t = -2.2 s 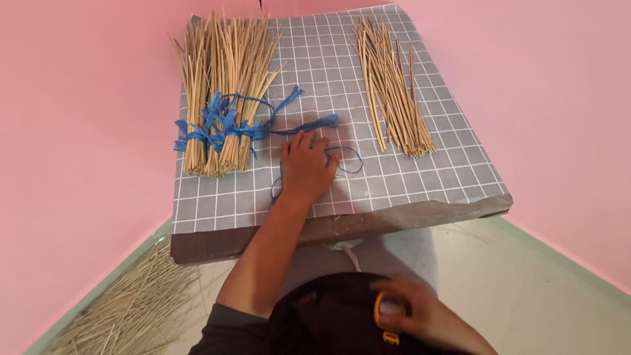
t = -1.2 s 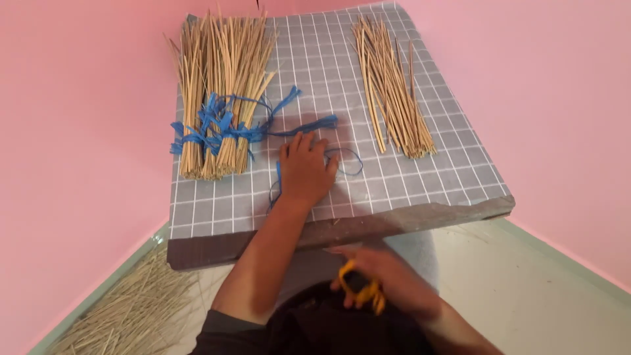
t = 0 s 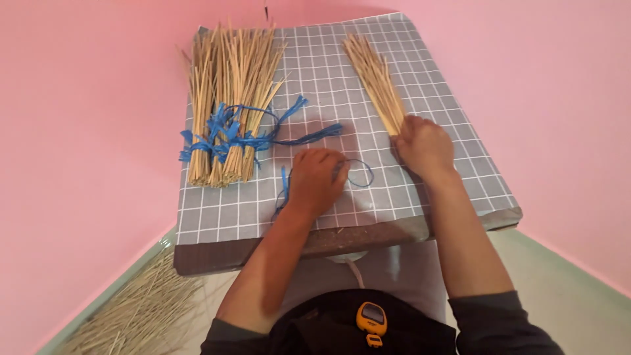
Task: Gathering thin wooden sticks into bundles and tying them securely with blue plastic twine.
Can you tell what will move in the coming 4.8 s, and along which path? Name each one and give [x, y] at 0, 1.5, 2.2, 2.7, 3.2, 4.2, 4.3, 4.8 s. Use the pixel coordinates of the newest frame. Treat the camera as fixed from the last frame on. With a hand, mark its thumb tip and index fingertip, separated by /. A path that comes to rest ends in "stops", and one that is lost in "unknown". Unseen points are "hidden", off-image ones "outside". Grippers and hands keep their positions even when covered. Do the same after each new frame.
bundle of thin wooden sticks: [383, 97] [390, 114] [391, 114] [395, 109] [386, 87] [320, 97] [331, 98] [314, 108]
length of blue plastic twine: [343, 168] [344, 168] [344, 168] [340, 163] [281, 178] stops
left hand: [350, 168]/[345, 160] [344, 161]/[342, 155] [341, 162]/[340, 158] [339, 166]/[337, 164] [364, 119]/[363, 105] [351, 130]/[365, 124] [355, 133]/[366, 126] [344, 133]/[357, 131]
right hand: [397, 142]/[407, 124] [406, 138]/[422, 104] [414, 142]/[412, 111] [411, 127]/[408, 112] [376, 146]/[386, 117] [392, 154]/[393, 133] [397, 153]/[397, 131] [427, 140]/[425, 119]

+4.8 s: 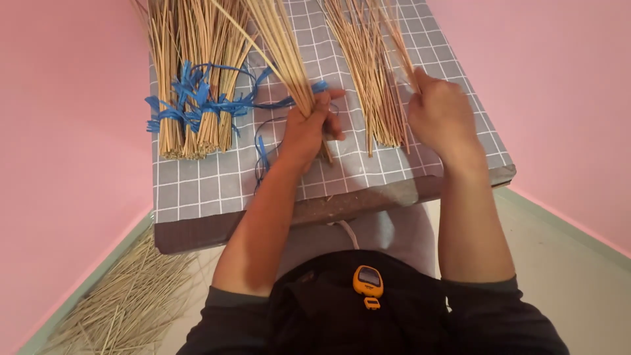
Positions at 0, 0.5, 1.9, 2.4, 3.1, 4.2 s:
bundle of thin wooden sticks: [288, 67] [288, 70] [300, 81] [299, 51] [244, 56] [288, 52]
left hand: [326, 97]/[341, 94] [324, 93]/[344, 86] [326, 93]/[343, 102] [329, 94]/[340, 90] [302, 97]/[314, 91] [319, 99]/[330, 116]
right hand: [416, 101]/[415, 78] [382, 101]/[379, 67] [375, 115]/[374, 100] [355, 121]/[353, 116] [373, 98]/[375, 99] [378, 110]/[386, 90]

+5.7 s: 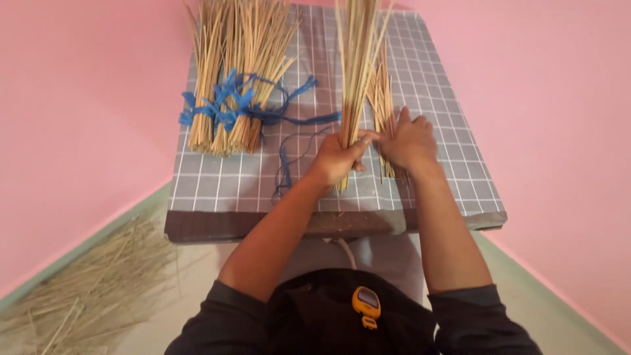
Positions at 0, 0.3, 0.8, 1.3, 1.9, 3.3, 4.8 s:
left hand: [371, 137]/[372, 134] [373, 144]/[378, 138] [372, 143]/[376, 138] [371, 142]/[374, 138] [370, 140]/[372, 137] [366, 135]/[369, 134] [376, 138]/[379, 123]
right hand: [375, 137]/[407, 110] [386, 137]/[407, 116] [395, 141]/[401, 132] [396, 131]/[407, 125] [403, 126]/[400, 120] [402, 96]/[398, 98] [371, 131]/[359, 122]

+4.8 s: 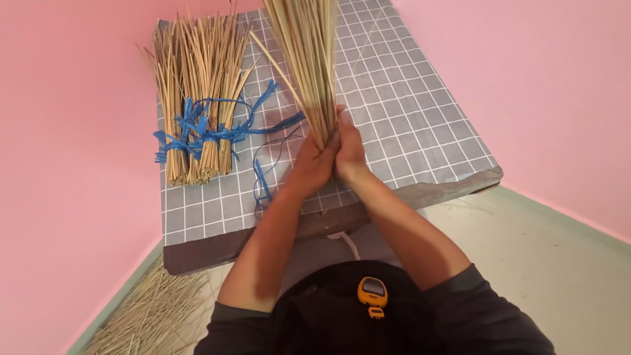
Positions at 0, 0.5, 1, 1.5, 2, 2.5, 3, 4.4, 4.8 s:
bundle of thin wooden sticks: [314, 79] [323, 73] [335, 73] [327, 77] [325, 76] [276, 80] [188, 109] [312, 95] [241, 100]
length of blue plastic twine: [261, 174] [261, 174] [261, 174] [261, 174] [261, 174] [261, 174] [296, 165] [264, 171] [386, 182]
left hand: [340, 130]/[343, 113] [336, 131]/[339, 123] [346, 155]/[342, 134] [343, 154]/[341, 132] [338, 151]/[330, 142] [320, 119]/[320, 114] [256, 146]/[262, 138] [336, 167]/[337, 162] [308, 144]/[309, 140]
right hand: [337, 123]/[326, 117] [355, 96]/[337, 82] [305, 105]/[318, 94] [297, 128]/[314, 91] [294, 118]/[307, 110] [345, 124]/[343, 112] [305, 186]/[291, 179] [360, 141]/[378, 110] outside/[626, 132]

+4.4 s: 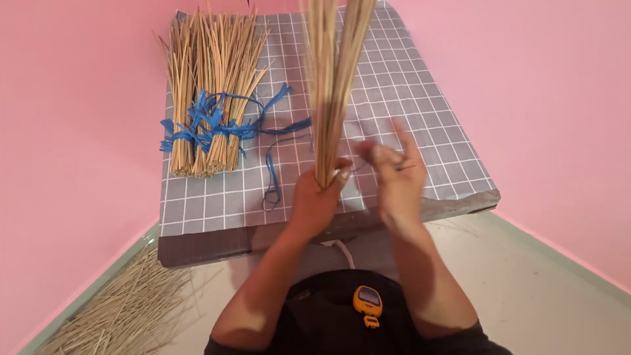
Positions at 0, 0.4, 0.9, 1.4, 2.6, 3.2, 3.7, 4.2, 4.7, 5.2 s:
bundle of thin wooden sticks: [330, 99] [261, 95] [303, 90] [290, 86] [283, 85] [267, 81] [243, 94] [265, 93] [246, 131] [261, 187]
length of blue plastic twine: [276, 168] [395, 191] [399, 155] [383, 163] [379, 168] [380, 173] [360, 181] [361, 168] [378, 154] [379, 147]
left hand: [346, 171]/[348, 167] [322, 146]/[323, 142] [330, 151]/[327, 152] [323, 146]/[321, 153] [321, 151]/[325, 156] [320, 150]/[322, 151] [339, 158]/[348, 135] [357, 168]/[362, 149] [373, 198]/[371, 149] [341, 208]/[335, 197]
right hand: [373, 149]/[393, 120] outside/[630, 165] [397, 156]/[391, 149] [376, 166]/[360, 164] [368, 171]/[356, 169] [361, 172]/[354, 168] [327, 210]/[340, 181] [320, 206]/[319, 207] [352, 188]/[362, 168] [371, 207]/[359, 159]

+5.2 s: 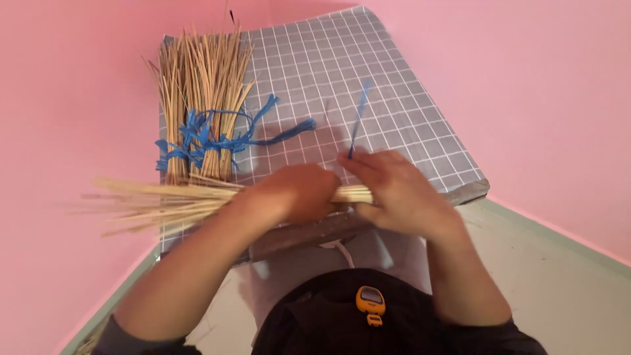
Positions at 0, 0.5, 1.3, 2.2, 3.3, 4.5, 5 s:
bundle of thin wooden sticks: [251, 197] [266, 190] [267, 193] [210, 186] [208, 190] [200, 200] [247, 211]
length of blue plastic twine: [353, 150] [380, 152] [350, 150] [332, 149] [364, 192] [344, 175] [369, 212]
left hand: [331, 211]/[326, 201] [344, 200]/[335, 184] [337, 184]/[345, 163] [301, 141]/[316, 124] [324, 182]/[321, 184] [307, 165]/[310, 163] [337, 198]/[336, 194]
right hand: [359, 208]/[343, 162] [385, 155]/[420, 93] [339, 186]/[354, 130] [357, 207]/[351, 201] [400, 195]/[393, 181] [331, 245]/[324, 243] [365, 165]/[364, 169]

